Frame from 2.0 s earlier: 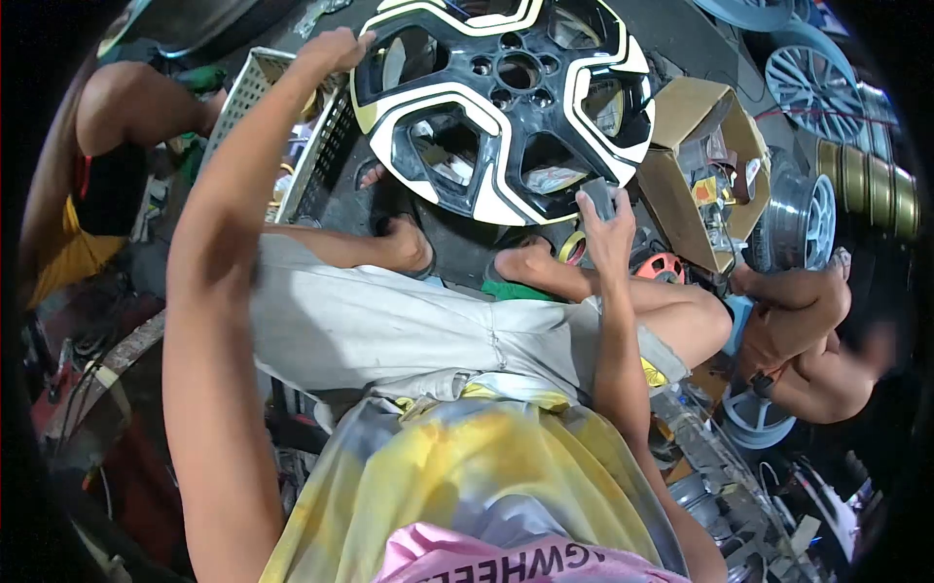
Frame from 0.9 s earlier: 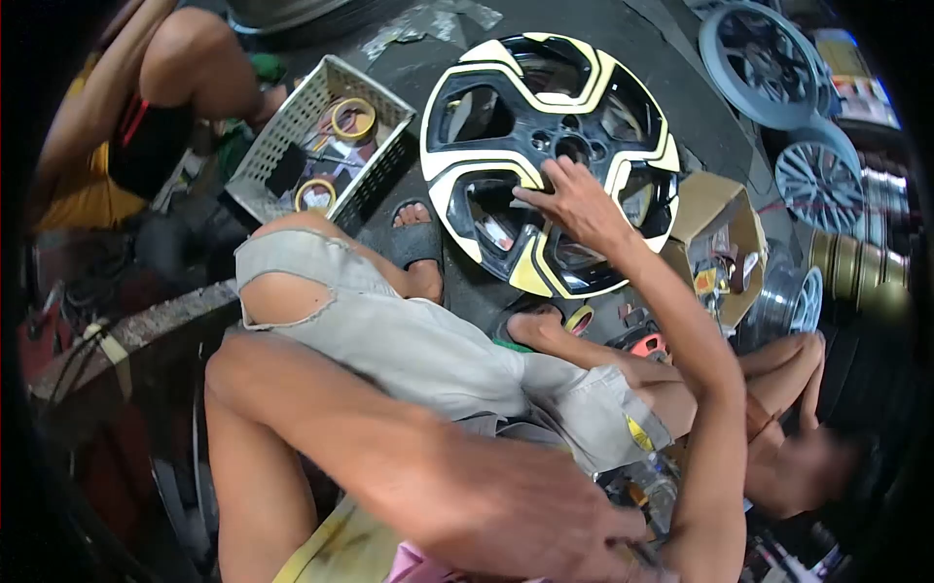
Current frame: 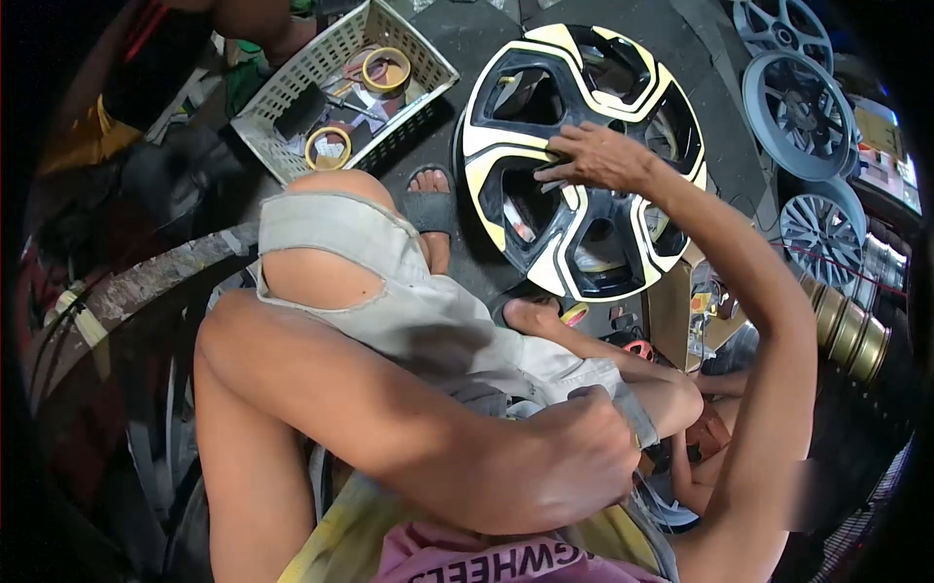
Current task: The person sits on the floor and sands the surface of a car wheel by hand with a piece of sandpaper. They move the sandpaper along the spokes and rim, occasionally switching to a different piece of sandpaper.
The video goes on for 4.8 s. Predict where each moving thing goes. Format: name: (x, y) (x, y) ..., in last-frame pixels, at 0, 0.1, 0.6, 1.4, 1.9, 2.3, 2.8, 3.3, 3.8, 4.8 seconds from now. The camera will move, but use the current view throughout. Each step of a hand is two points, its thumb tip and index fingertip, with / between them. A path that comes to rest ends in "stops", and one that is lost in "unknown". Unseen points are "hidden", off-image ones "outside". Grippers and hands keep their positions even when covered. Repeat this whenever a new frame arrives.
dark gray piece of sandpaper: (555, 165) (565, 169) (564, 161) (567, 158) (527, 155) (541, 148) (545, 162) (606, 217) (625, 290) hidden
left hand: (570, 482)/(560, 466) (574, 458)/(563, 439) (573, 420)/(564, 395) (570, 422)/(562, 390) (572, 411)/(570, 378) (570, 437)/(596, 397) (538, 427)/(587, 385) (541, 389)/(551, 369) (618, 296)/(600, 274) (707, 271)/(684, 233)
right hand: (572, 180)/(538, 177) (584, 180)/(552, 171) (558, 168)/(570, 130) (578, 158)/(588, 142) (529, 164)/(554, 145) (520, 164)/(560, 156) (538, 174)/(561, 162) (598, 221)/(606, 229) (608, 296)/(602, 283) (520, 246)/(510, 222)

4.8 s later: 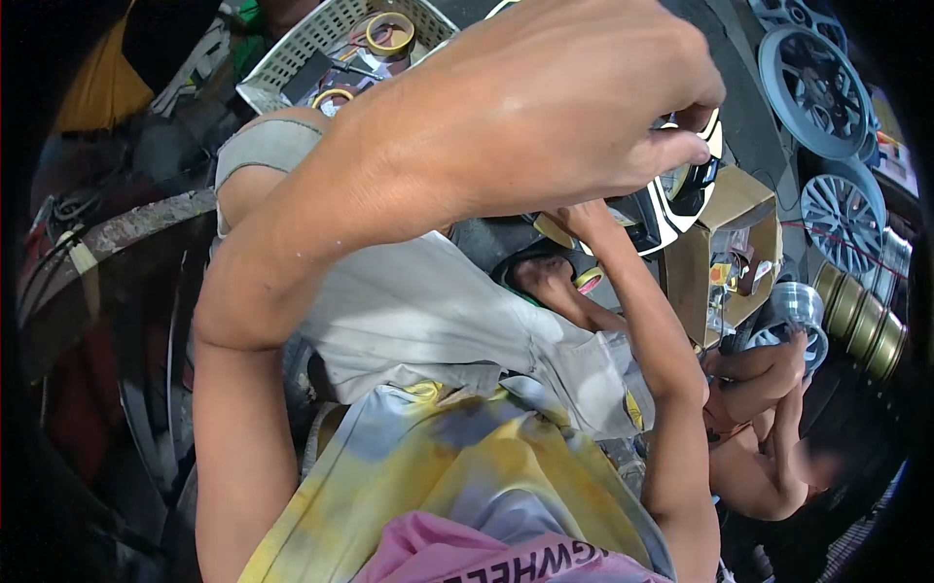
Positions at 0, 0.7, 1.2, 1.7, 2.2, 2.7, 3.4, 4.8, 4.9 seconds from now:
dark gray piece of sandpaper: hidden hidden hidden (582, 216) (609, 234) (626, 254) hidden (527, 204) (521, 260)
left hand: (710, 145)/(675, 104) (661, 131)/(626, 99) (649, 131)/(629, 94) (656, 137)/(606, 104) (593, 218)/(591, 188) (606, 232)/(609, 208) (683, 197)/(662, 159) (616, 184)/(606, 155) (605, 169)/(593, 142)
right hand: (523, 190)/(511, 166) (525, 190)/(516, 161) (495, 175)/(492, 144) (570, 211)/(574, 202) (610, 224)/(594, 216) (645, 245)/(620, 233) (521, 225)/(527, 218) (522, 227)/(518, 217) (524, 265)/(520, 254)

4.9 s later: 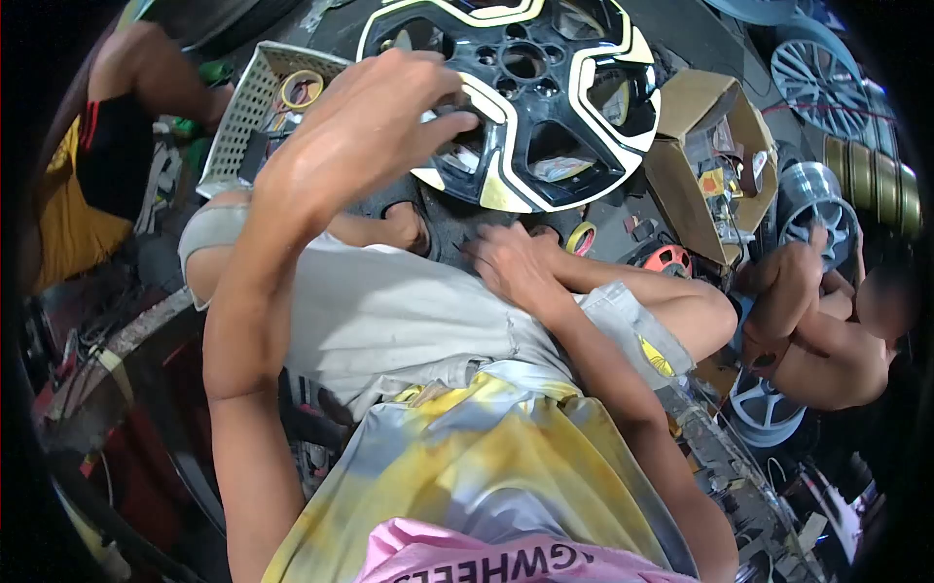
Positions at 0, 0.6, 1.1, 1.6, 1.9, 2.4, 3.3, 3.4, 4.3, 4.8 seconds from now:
dark gray piece of sandpaper: (479, 242) (564, 211) (526, 177) (520, 174) (574, 177) (598, 113) (554, 130) (561, 132) (581, 137) (569, 126)
left hand: (463, 123)/(448, 105) (447, 232)/(449, 175) (441, 229)/(439, 173) (447, 207)/(433, 168) (408, 127)/(374, 126) (408, 123)/(396, 136) (554, 107)/(538, 130) (556, 106)/(540, 132) (567, 139)/(555, 129) (569, 113)/(565, 119)
right hand: (482, 246)/(476, 237) (556, 222)/(562, 205) (522, 205)/(528, 178) (519, 197)/(521, 171) (578, 192)/(574, 181) (598, 115)/(602, 114) (575, 119)/(546, 134) (575, 122)/(552, 136) (597, 143)/(584, 146) (607, 127)/(586, 125)

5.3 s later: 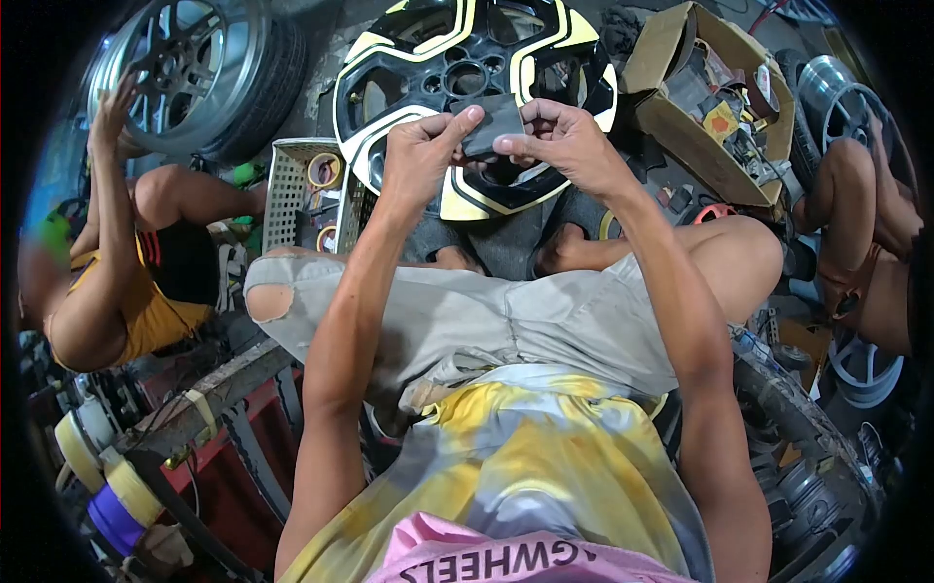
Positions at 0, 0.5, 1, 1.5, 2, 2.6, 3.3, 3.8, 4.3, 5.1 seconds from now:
dark gray piece of sandpaper: (490, 125) (475, 159) (507, 208) (474, 184) (481, 188) (520, 181) (500, 185) (480, 186) (498, 199) (528, 202)
left hand: (478, 111)/(478, 142) (470, 117)/(484, 132) (511, 224)/(510, 203) (488, 211)/(492, 185) (484, 203)/(485, 179) (533, 189)/(522, 193) (501, 206)/(503, 187) (482, 215)/(491, 189) (500, 224)/(517, 201) (518, 227)/(539, 199)
right hand: (500, 139)/(512, 139) (507, 126)/(515, 131) (535, 91)/(549, 95) stops

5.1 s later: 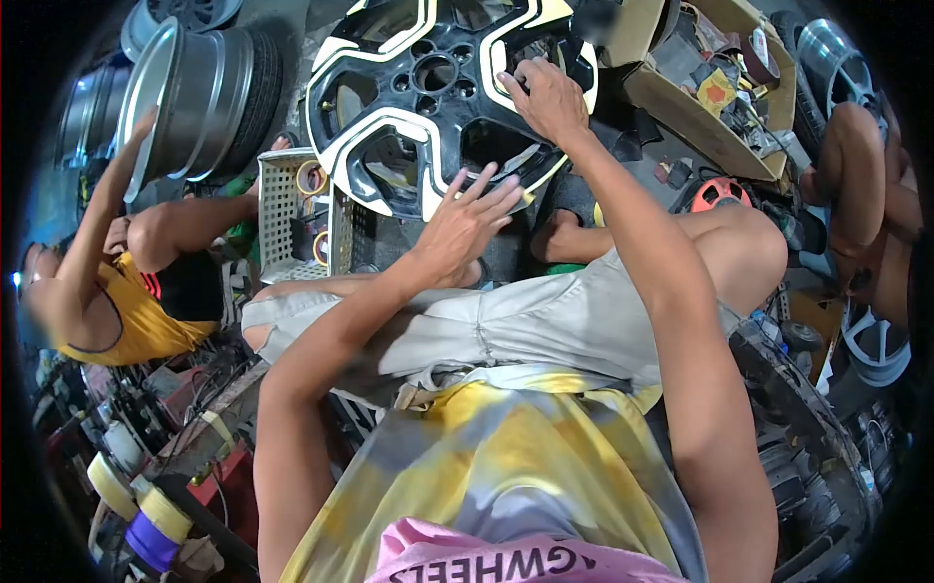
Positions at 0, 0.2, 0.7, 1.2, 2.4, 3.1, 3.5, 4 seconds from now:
black alloy wheel with yellow masking tape: (439, 82) (439, 82) (438, 82) (441, 87) (441, 87) (441, 87) (424, 87) (405, 98)
dark gray piece of sandpaper: (509, 197) (513, 197) (511, 180) (540, 157) (467, 181) (645, 84) (573, 161) (557, 156)
left hand: (502, 223)/(520, 192) (509, 222)/(530, 193) (517, 207)/(528, 181) (535, 180)/(543, 162) (481, 199)/(469, 197) (658, 80)/(574, 66) (393, 45)/(376, 42) (349, 69)/(342, 70)
right hand: (504, 79)/(522, 80) (505, 81)/(523, 81) (569, 41)/(576, 55) (649, 126)/(657, 131) (644, 144)/(650, 149) (708, 62)/(614, 90) (570, 173)/(571, 150) (554, 185)/(551, 163)

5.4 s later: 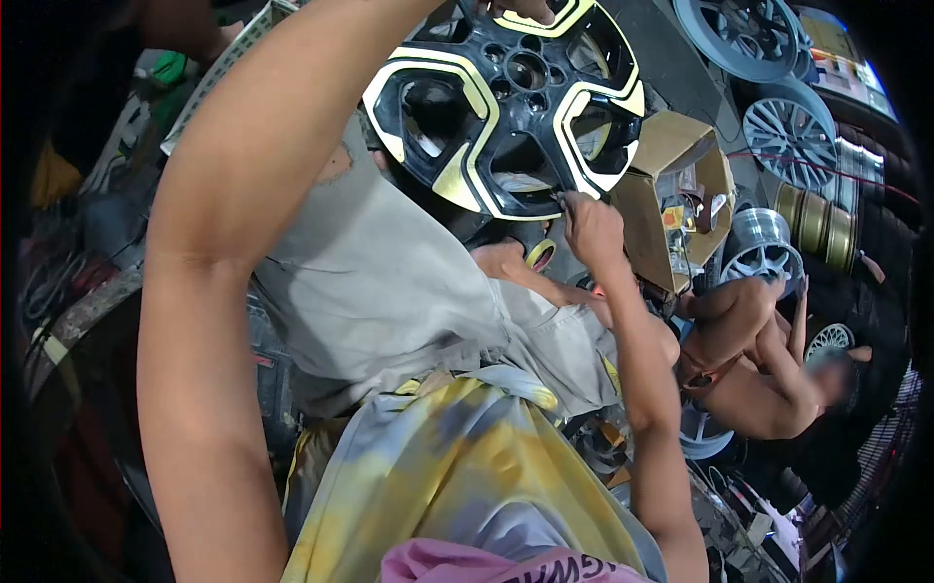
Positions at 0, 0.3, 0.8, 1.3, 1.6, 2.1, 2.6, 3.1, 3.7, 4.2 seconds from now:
black alloy wheel with yellow masking tape: (518, 79) (515, 77) (518, 75) (528, 74) (527, 73) (536, 74) (534, 75) (524, 77) (519, 75) (527, 82)
dark gray piece of sandpaper: (563, 200) (559, 195) (529, 206) (494, 188) (493, 186) (483, 181) (491, 195) (565, 224) (587, 135) (583, 166)
left hand: (549, 27)/(504, 12) (547, 27)/(507, 10) (546, 17)/(508, 6) (567, 12)/outside (566, 6)/outside (593, 13)/outside (569, 19)/(541, 5) (405, 15)/(362, 19) (407, 94)/(376, 92) (405, 46)/(370, 42)
right hand: (557, 212)/(557, 208) (551, 203)/(549, 202) (536, 224)/(525, 203) (508, 222)/(497, 190) (503, 214)/(494, 191) (493, 193)/(485, 181) (496, 211)/(492, 191) (558, 237)/(555, 213) (575, 132)/(572, 141) (566, 168)/(563, 159)

